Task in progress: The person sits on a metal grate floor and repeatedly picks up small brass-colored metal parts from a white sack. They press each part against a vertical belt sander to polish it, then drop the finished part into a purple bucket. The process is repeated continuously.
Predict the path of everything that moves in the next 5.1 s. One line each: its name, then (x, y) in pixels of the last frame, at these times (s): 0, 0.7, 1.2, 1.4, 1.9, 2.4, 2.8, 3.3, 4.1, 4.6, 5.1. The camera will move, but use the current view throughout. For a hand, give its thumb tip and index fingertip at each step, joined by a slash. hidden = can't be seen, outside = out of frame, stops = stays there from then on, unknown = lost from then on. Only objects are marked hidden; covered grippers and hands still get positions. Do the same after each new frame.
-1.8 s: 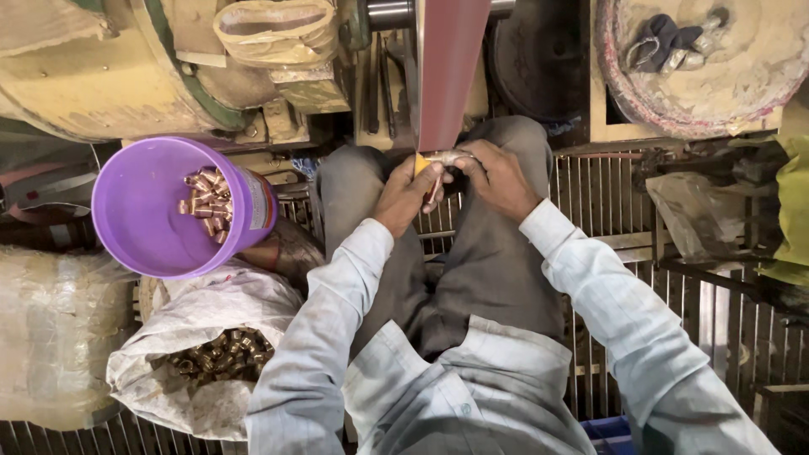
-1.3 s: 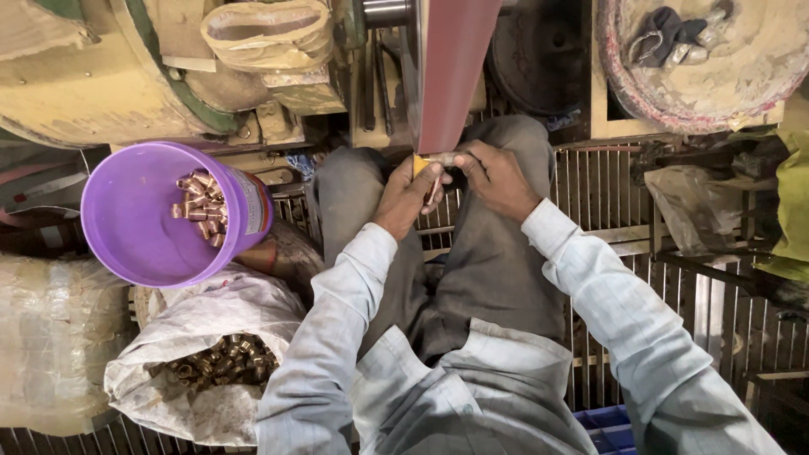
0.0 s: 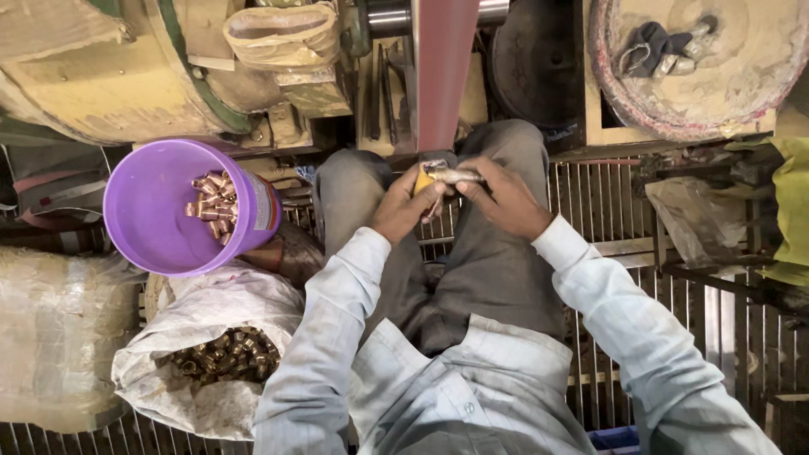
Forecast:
gray rod-shaped part holder: (463, 176) (452, 161) stops
small brass part: (441, 174) (435, 159) stops
left hand: (440, 184)/(448, 172) (437, 168)/(445, 165) (435, 167)/(445, 167) (437, 169)/(446, 165) stops
right hand: (460, 185)/(460, 169) (458, 160)/(456, 166) (458, 156)/(459, 175) (460, 161)/(456, 166) (460, 167)/(457, 165) (458, 166)/(457, 150) (458, 158)/(462, 166) (460, 141)/(467, 167) (459, 174)/(456, 155) (462, 166)/(458, 158) (458, 154)/(466, 167)

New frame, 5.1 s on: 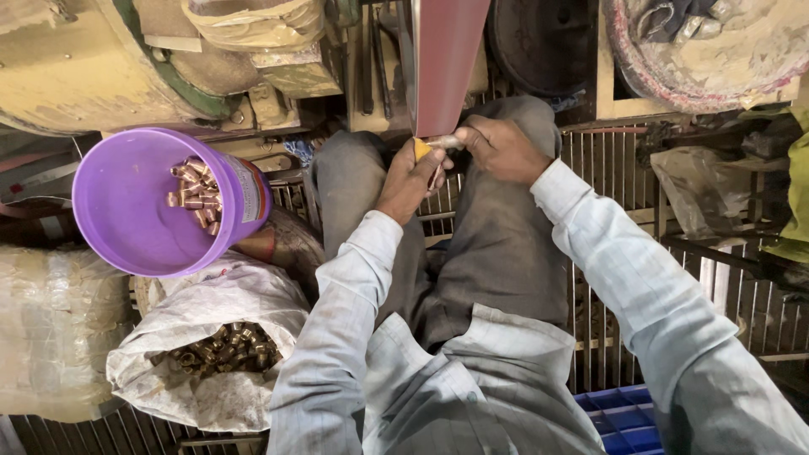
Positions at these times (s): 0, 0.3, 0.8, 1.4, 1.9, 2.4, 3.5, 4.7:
gray rod-shaped part holder: (453, 142) (454, 140) (460, 146) (449, 142) (448, 140) (452, 167) (338, 296) (377, 306)
small brass part: (434, 142) (434, 142) (435, 145) (428, 142) (428, 140) (427, 166) (311, 282) hidden
left hand: (439, 150)/(445, 145) (439, 149)/(444, 146) (443, 157)/(448, 145) (434, 152)/(442, 147) (434, 151)/(440, 145) (432, 177)/(437, 162) (301, 270)/(316, 270) (281, 323)/(257, 314)
right hand: (457, 131)/(467, 144) (460, 122)/(466, 155) (463, 128)/(475, 163) (460, 147)/(453, 130) (459, 140)/(455, 136) (460, 149)/(467, 184) (371, 301)/(351, 284) (401, 313)/(381, 316)

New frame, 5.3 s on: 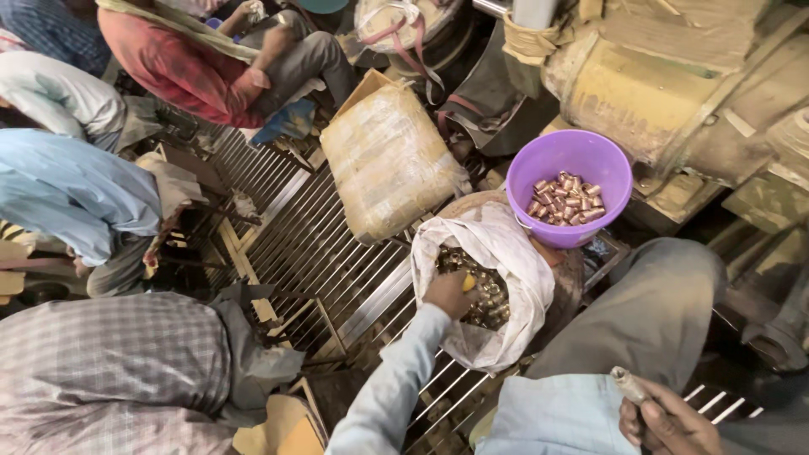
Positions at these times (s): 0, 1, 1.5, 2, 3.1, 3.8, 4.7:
gray rod-shaped part holder: (629, 387) (635, 397) (637, 402) (681, 390) (743, 421) (743, 410) (739, 413)
small brass part: hidden (602, 378) (606, 384) (637, 371) hidden hidden hidden
left hand: (480, 292)/(467, 282) (599, 396)/(603, 370) (602, 405)/(603, 385) (602, 362)/(618, 362) (750, 403)/(746, 405) (742, 387)/(737, 389) (741, 398)/(738, 389)
right hand: (653, 408)/(628, 382) (658, 439)/(647, 400) (651, 416)/(648, 390) (690, 406)/(697, 381) (716, 391)/(737, 386) (754, 390)/(738, 397) (736, 380)/(715, 400)

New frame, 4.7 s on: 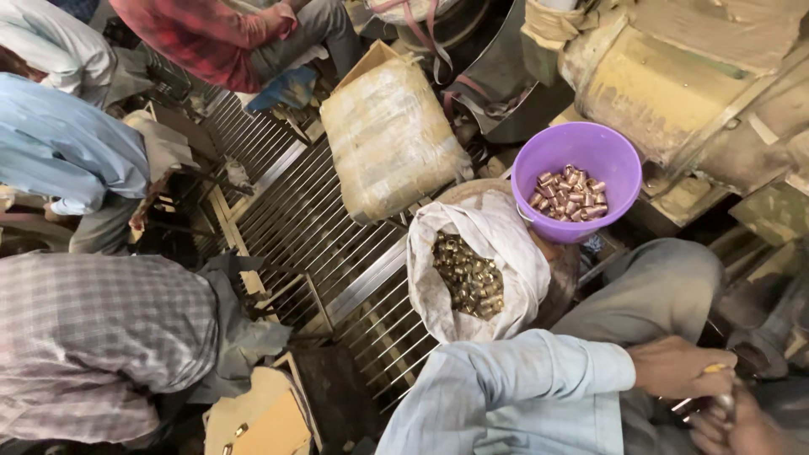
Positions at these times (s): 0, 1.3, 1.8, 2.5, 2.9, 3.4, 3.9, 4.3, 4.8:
gray rod-shaped part holder: (724, 399) (759, 443) outside outside outside (802, 377) outside outside outside
small brass part: hidden (730, 413) (786, 376) (800, 361) (797, 360) (783, 357) (804, 356) (799, 360) (794, 361)
left hand: (727, 385)/(724, 377) (724, 425)/(742, 410) (763, 380)/(777, 381) (784, 368)/(791, 374) (789, 366)/(792, 372) (787, 365)/(785, 373) (795, 372)/(806, 377) stops
right hand: (724, 368)/(702, 386) outside/(788, 443) outside outside outside outside/(800, 394) outside outside outside

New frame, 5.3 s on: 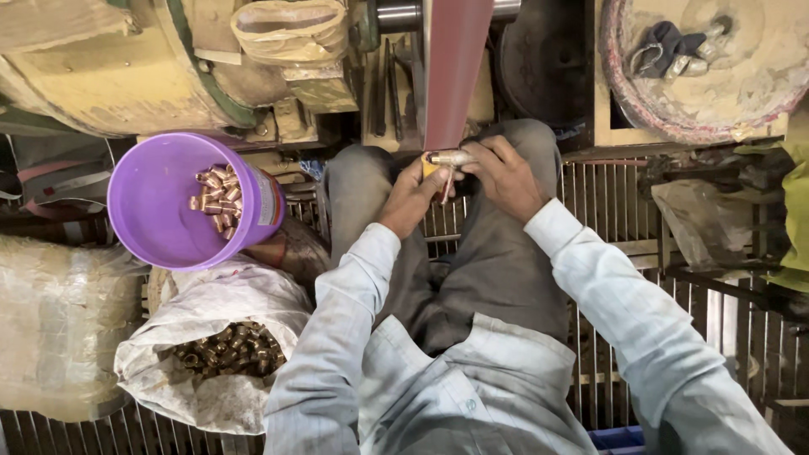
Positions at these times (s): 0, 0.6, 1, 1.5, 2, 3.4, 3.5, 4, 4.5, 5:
gray rod-shaped part holder: (460, 158) (463, 159) (460, 161) (466, 156) (478, 193) (467, 166) (464, 185) (474, 207) (460, 159) (450, 208)
small brass part: (439, 157) (442, 158) (443, 159) (444, 156) (451, 192) (441, 164) (438, 181) (448, 206) (439, 160) (426, 198)
left hand: (446, 170)/(456, 162) (447, 168)/(456, 164) (448, 167)/(457, 163) (448, 164)/(458, 163) (451, 208)/(451, 180) (445, 175)/(453, 168) (440, 194)/(445, 177) (449, 220)/(451, 188) (444, 170)/(456, 164) (432, 208)/(435, 192)
right hand: (468, 165)/(465, 145) (469, 156)/(470, 155) (467, 152)/(475, 166) (468, 143)/(478, 167) (485, 206)/(485, 183) (467, 150)/(474, 174) (472, 170)/(478, 199) (479, 215)/(481, 192) (468, 160)/(469, 152) (461, 196)/(462, 226)

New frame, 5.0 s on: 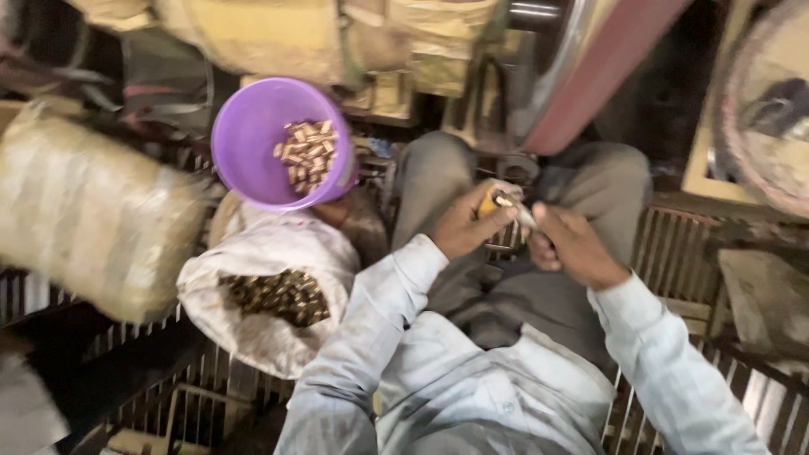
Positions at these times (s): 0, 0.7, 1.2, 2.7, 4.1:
gray rod-shaped part holder: (525, 216) (401, 250) (415, 269) (463, 250) (560, 286)
small brass part: (504, 201) (386, 235) hidden hidden hidden
left hand: (510, 211)/(515, 197) (367, 212)/(394, 227) (253, 164)/(247, 160) (299, 274)/(290, 276) (522, 289)/(532, 280)
right hand: (540, 208)/(530, 237) (404, 261)/(407, 237) (417, 279)/(423, 256) (468, 265)/(461, 252) (532, 279)/(533, 244)

